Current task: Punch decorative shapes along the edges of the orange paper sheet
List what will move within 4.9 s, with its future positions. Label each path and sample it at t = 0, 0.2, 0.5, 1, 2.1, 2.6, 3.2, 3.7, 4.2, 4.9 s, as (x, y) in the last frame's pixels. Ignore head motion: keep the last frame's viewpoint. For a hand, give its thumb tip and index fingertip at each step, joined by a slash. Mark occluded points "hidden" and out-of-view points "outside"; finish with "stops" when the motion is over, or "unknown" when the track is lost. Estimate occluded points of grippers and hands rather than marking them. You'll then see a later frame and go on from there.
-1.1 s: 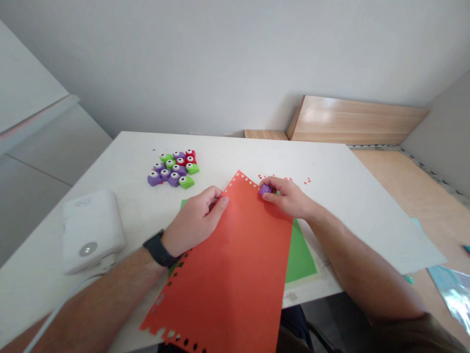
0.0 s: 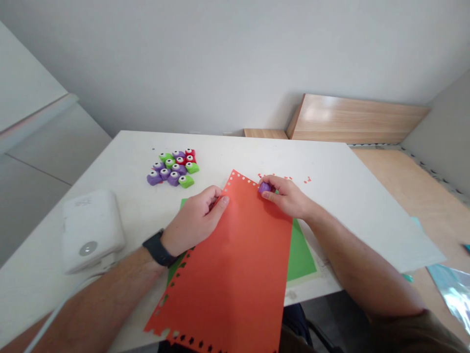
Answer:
right hand: (263, 194)/(261, 192) (263, 194)/(260, 191) (262, 194)/(261, 192) (262, 195)/(260, 193) (262, 196)/(259, 193) (262, 195)/(260, 192) (262, 196)/(261, 192) (263, 195)/(260, 192) (263, 192)/(260, 188) (269, 183)/(265, 179)

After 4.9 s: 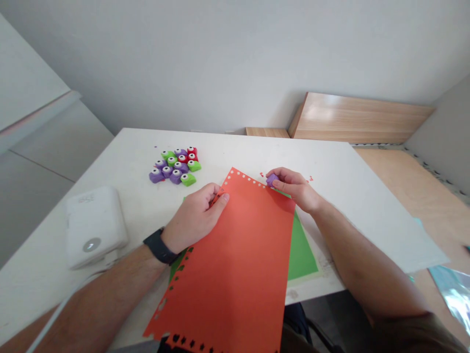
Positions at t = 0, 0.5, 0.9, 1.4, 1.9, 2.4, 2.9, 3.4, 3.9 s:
orange paper sheet: (232, 266) (231, 265) (230, 266) (230, 268) (229, 278) (232, 285) (232, 282) stops
purple craft punch: (272, 180) (271, 182) (284, 168) (287, 165) (308, 165) (302, 167) (293, 164) stops
left hand: (230, 196)/(222, 205) (229, 196)/(222, 204) (228, 196)/(221, 205) (228, 197)/(222, 205) (229, 204)/(218, 214) (231, 215)/(220, 221) stops
right hand: (272, 182)/(267, 178) (271, 184)/(267, 182) (279, 173)/(280, 165) (285, 171)/(286, 159) (301, 166)/(305, 163) (299, 167)/(301, 165) (299, 160)/(291, 165) (299, 161)/(289, 168) (298, 161)/(288, 168)

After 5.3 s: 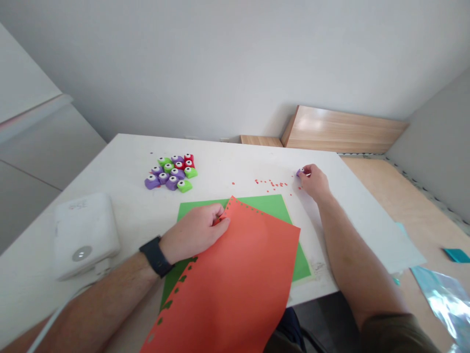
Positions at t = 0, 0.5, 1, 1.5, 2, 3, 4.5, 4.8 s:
purple craft punch: (301, 174) (292, 174) (296, 178) (306, 183) (301, 185) (296, 188) (295, 184) (295, 184)
green craft punch: (184, 185) (184, 185) (184, 185) (184, 185) (184, 185) (184, 185) (178, 187) (189, 169)
left hand: (229, 218)/(218, 226) (229, 218)/(218, 226) (229, 218)/(218, 227) (229, 218)/(217, 226) (229, 218)/(217, 226) (228, 213)/(219, 222) (216, 205)/(215, 214) (217, 205)/(217, 212)
right hand: (301, 173)/(302, 171) (294, 176)/(293, 172) (298, 180)/(298, 176) (306, 185)/(309, 181) (302, 187)/(303, 183) (298, 192)/(299, 189) (182, 191)/(182, 185) (193, 175)/(196, 166)

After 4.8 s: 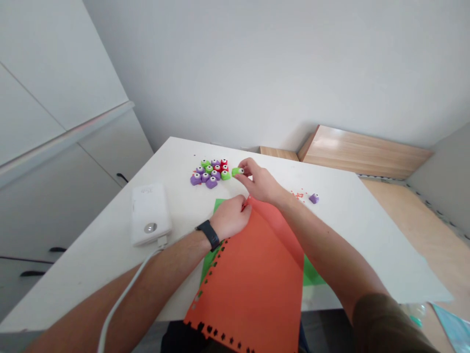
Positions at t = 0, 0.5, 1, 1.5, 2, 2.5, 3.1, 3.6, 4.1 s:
orange paper sheet: (253, 275) (258, 269) (259, 263) stops
green craft punch: (237, 172) (298, 190) (298, 193) (299, 194) (297, 198) (297, 202) stops
left hand: (250, 205)/(248, 211) (256, 204)/(250, 211) (259, 202)/(252, 209) (260, 204)/(253, 211) stops
right hand: (236, 176)/(238, 170) (301, 190)/(298, 187) (300, 195)/(295, 189) (297, 201)/(294, 192) (297, 201)/(290, 196) (296, 206)/(289, 201) (296, 208)/(289, 202) stops

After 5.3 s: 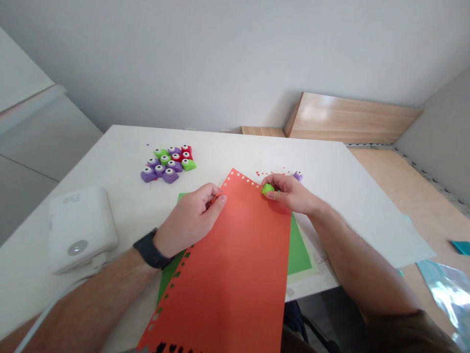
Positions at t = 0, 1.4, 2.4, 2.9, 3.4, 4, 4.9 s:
green craft punch: (267, 189) (274, 182) (271, 187) (273, 185) (276, 174) (288, 177) (302, 182)
right hand: (264, 196)/(262, 191) (272, 184)/(269, 178) (270, 191)/(265, 186) (271, 189)/(267, 183) (274, 181)/(275, 170) unknown

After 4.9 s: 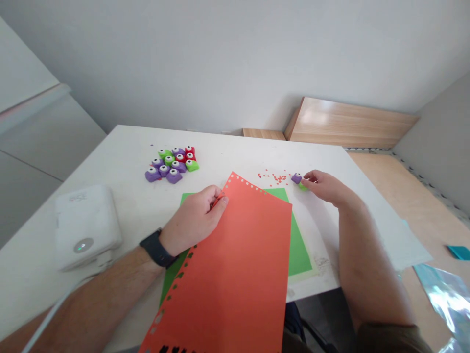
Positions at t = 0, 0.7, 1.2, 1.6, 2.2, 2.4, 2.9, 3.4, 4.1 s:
purple craft punch: (297, 178) (309, 174) (315, 174) (319, 174) stops
green craft punch: (303, 184) hidden hidden (321, 181) stops
green craft punch: (192, 166) (192, 166) (192, 166) (192, 166) (193, 169) (198, 151) (269, 173) (277, 177) (273, 185)
right hand: (301, 181)/(304, 181) (303, 175)/(305, 172) (313, 167)/(329, 162) (233, 170)/(235, 159) (194, 171)/(191, 165) (198, 158)/(199, 149) (267, 179)/(267, 169) (278, 179)/(274, 173) (275, 188)/(271, 181)

